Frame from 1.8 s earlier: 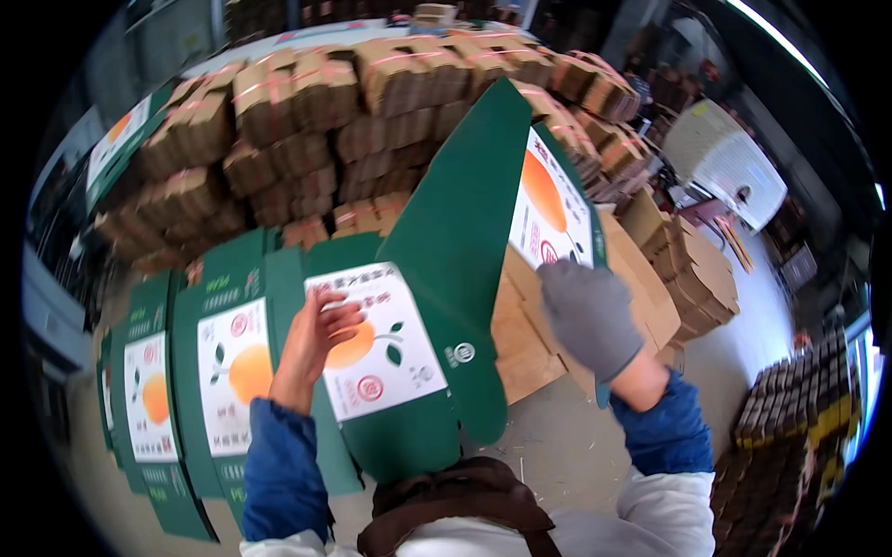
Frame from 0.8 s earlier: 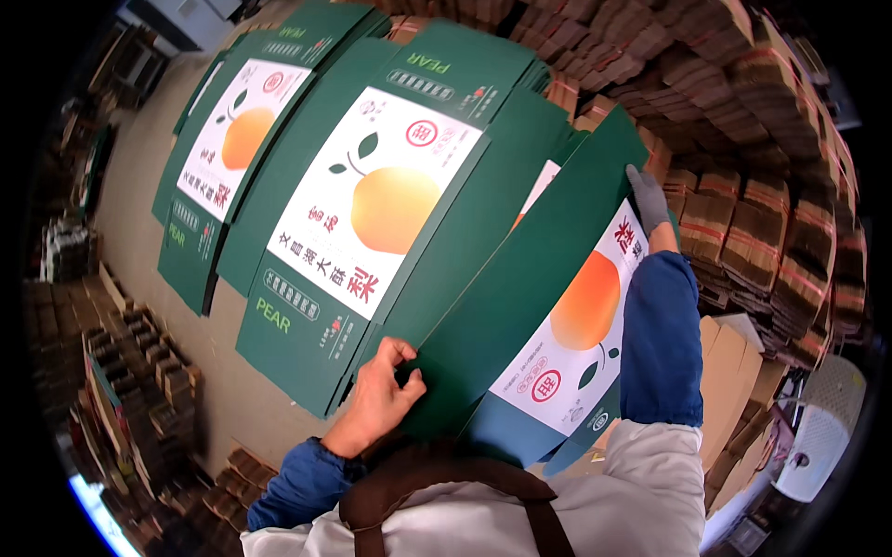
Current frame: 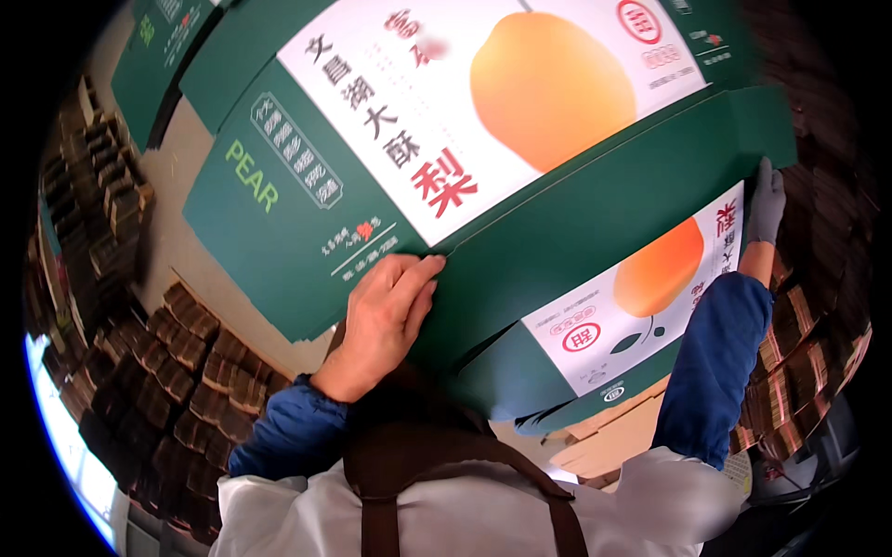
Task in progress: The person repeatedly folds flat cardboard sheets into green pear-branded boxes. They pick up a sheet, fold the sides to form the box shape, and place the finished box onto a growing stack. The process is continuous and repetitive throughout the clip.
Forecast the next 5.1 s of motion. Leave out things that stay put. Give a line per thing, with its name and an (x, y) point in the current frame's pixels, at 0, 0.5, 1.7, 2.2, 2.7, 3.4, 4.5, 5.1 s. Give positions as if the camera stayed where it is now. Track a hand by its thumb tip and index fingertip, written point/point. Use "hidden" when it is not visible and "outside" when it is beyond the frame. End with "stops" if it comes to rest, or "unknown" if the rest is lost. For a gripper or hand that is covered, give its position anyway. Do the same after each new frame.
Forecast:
green pear-printed box sheet with rounded flaps: (627, 272) (637, 284) (642, 287) (642, 287) (627, 278) (619, 272) (614, 276) (642, 272)
left hand: (426, 287)/(435, 265) (413, 304)/(439, 270) (414, 306)/(440, 266) (407, 302)/(439, 266) (401, 308)/(432, 267) (396, 298)/(425, 264) (391, 292)/(419, 261) (412, 291)/(442, 258)
right hand: (764, 159)/(756, 163) (770, 162)/(759, 168) (770, 160)/(761, 162) (770, 159)/(759, 163) (754, 159)/(750, 170) (751, 162)/(745, 179) (660, 41)/(678, 18) (513, 115)/(545, 70)

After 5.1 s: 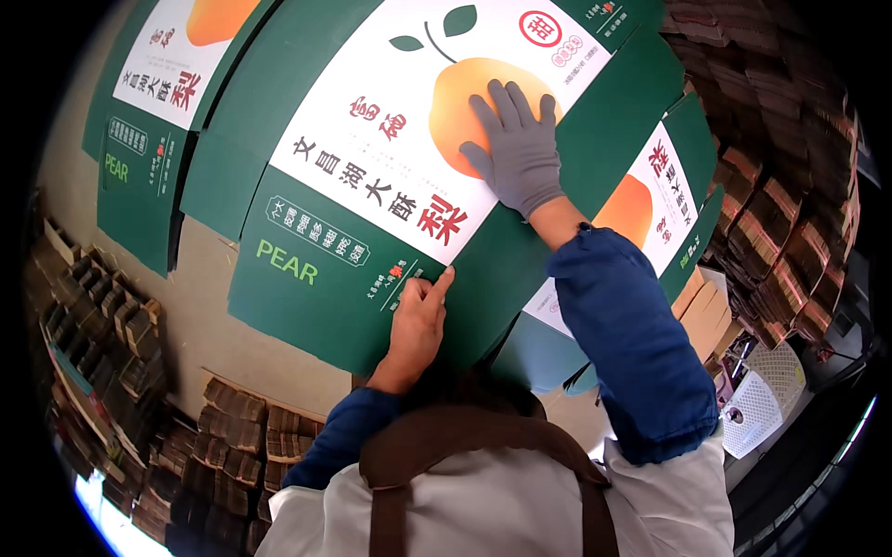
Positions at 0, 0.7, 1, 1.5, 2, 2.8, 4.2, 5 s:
green pear-printed box sheet with rounded flaps: (678, 353) (678, 353) (678, 353) (678, 353) (678, 353) (678, 353) (674, 380) (742, 415)
green box sheet with PEAR side panels: (195, 28) (195, 28) (222, 6) outside (485, 112) (464, 66) (509, 112) (509, 112)
left hand: (438, 303)/(452, 270) (188, 239)/(158, 219) (184, 236)/(160, 202) (142, 252)/(133, 215) (369, 368)/(372, 343) (323, 305)/(324, 271) (604, 355)/(601, 355) (721, 401)/(708, 404)
right hand: (467, 144)/(478, 98) (427, 217)/(438, 171) (418, 184)/(437, 143) (215, 58)/(235, 71) (502, 224)/(503, 216) (561, 284)/(567, 262) (597, 403)/(591, 396) (748, 504)/(752, 494)

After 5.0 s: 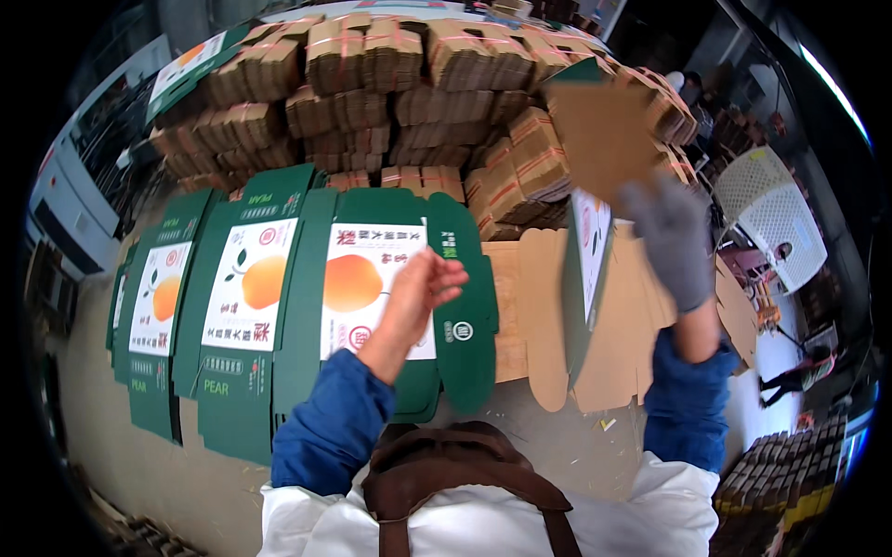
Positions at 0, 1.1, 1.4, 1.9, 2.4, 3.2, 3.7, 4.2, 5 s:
green pear-printed box sheet with rounded flaps: (596, 223) (420, 305) (406, 297) (403, 283) (407, 279) (405, 285) (379, 290) (378, 291) (366, 291)
left hand: (424, 249)/(441, 265) (327, 371)/(321, 368) (309, 375)/(299, 371) (293, 374)/(283, 359) (293, 378)/(283, 357) (295, 384)/(285, 362) stops
right hand: (628, 192)/(629, 187) (431, 211)/(441, 211) (390, 168)/(402, 175) (352, 179)/(370, 180) (351, 183)/(368, 184) (357, 187)/(375, 184) (350, 193)/(358, 195) (349, 196)/(358, 197) (348, 203)/(365, 204)

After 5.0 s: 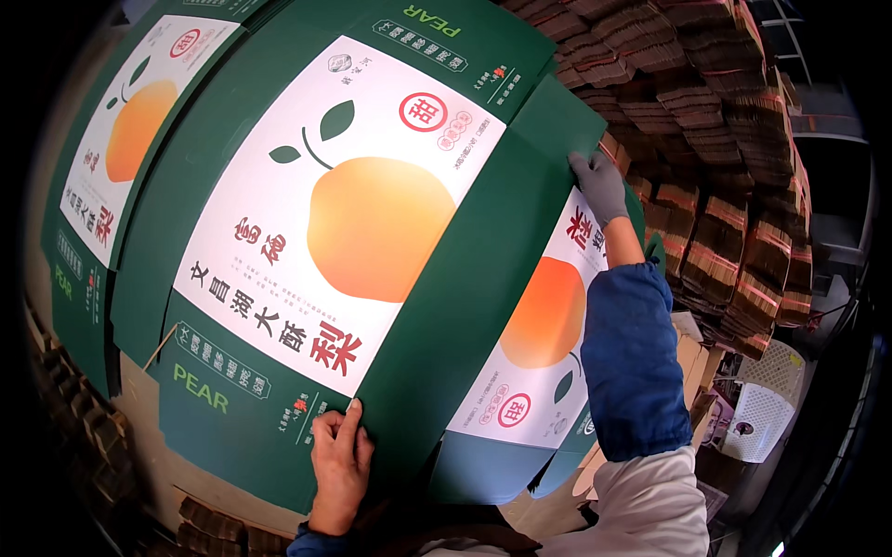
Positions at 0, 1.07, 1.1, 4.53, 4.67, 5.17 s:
green pear-printed box sheet with rounded flaps: (623, 450) (623, 450) (623, 450) (623, 450) (623, 450) (660, 427)
green box sheet with PEAR side panels: (134, 132) (134, 132) (134, 132) (346, 215) (346, 234) (346, 234)
left hand: (361, 432)/(358, 403) (370, 422)/(364, 394) (372, 420)/(365, 392) (352, 416)/(349, 390) (419, 448)/(431, 429) (476, 443)/(486, 424)
right hand: (573, 154)/(586, 173) (465, 107)/(466, 72) (463, 112)/(465, 76) (571, 408)/(573, 398) (596, 441)/(601, 440) (618, 482)/(610, 479)

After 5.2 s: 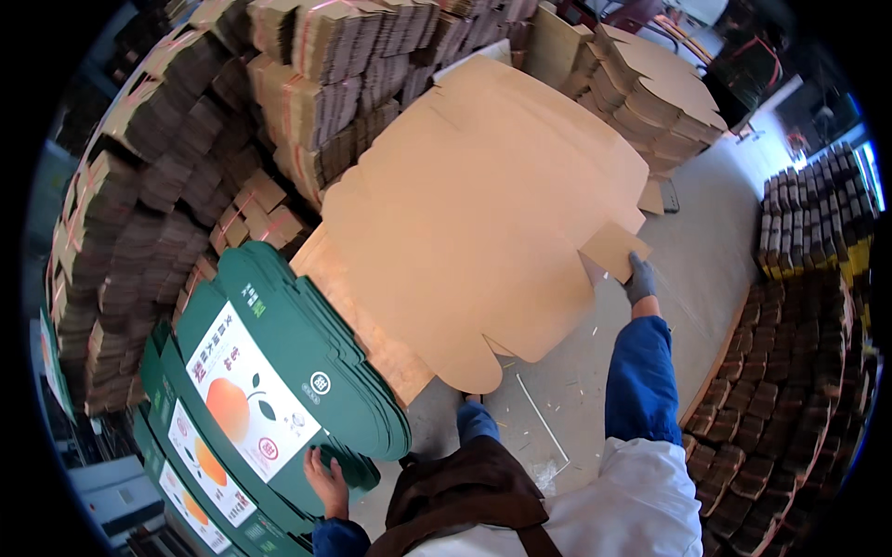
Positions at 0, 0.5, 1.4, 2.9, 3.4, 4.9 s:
green pear-printed box sheet with rounded flaps: (481, 216) (387, 147) (300, 401) (267, 389) (269, 379) (269, 376)
left hand: (335, 462)/(319, 450) (275, 437)/(281, 427) (260, 513)/(249, 509) (273, 505)/(264, 500) (279, 506)/(265, 498) (282, 508)/(265, 497)
right hand: (638, 247)/(633, 252) (620, 85)/outside (247, 267)/(260, 251) (185, 315)/(193, 301) (180, 316)/(190, 304) (178, 315)/(187, 302)

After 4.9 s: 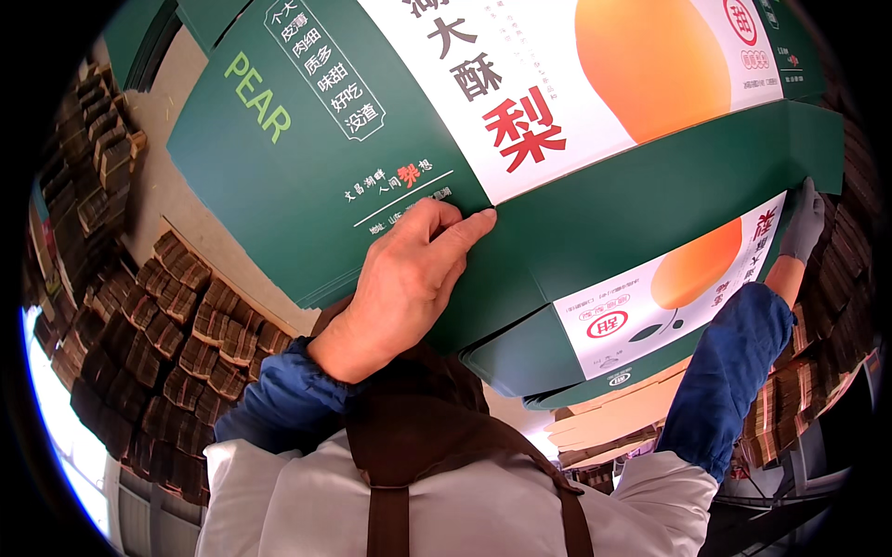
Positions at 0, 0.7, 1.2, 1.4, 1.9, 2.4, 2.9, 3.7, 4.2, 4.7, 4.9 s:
green pear-printed box sheet with rounded flaps: (666, 265) (694, 255) (693, 254) (692, 255) (690, 253) (661, 257) (662, 263) stops
left hand: (447, 252)/(489, 215) (441, 249)/(483, 216) (443, 246)/(483, 215) (440, 244)/(483, 213) (439, 237)/(481, 210) (453, 234)/(471, 209) (467, 235)/(479, 216) (462, 238)/(477, 218) (461, 239)/(483, 215) stops
right hand: (811, 180)/(802, 185) (801, 185)/(792, 198) (799, 184)/(791, 197) (798, 180)/(789, 195) (788, 173)/(778, 185) (791, 174)/(785, 167) (796, 194)/(795, 169) (796, 193)/(797, 172) stops

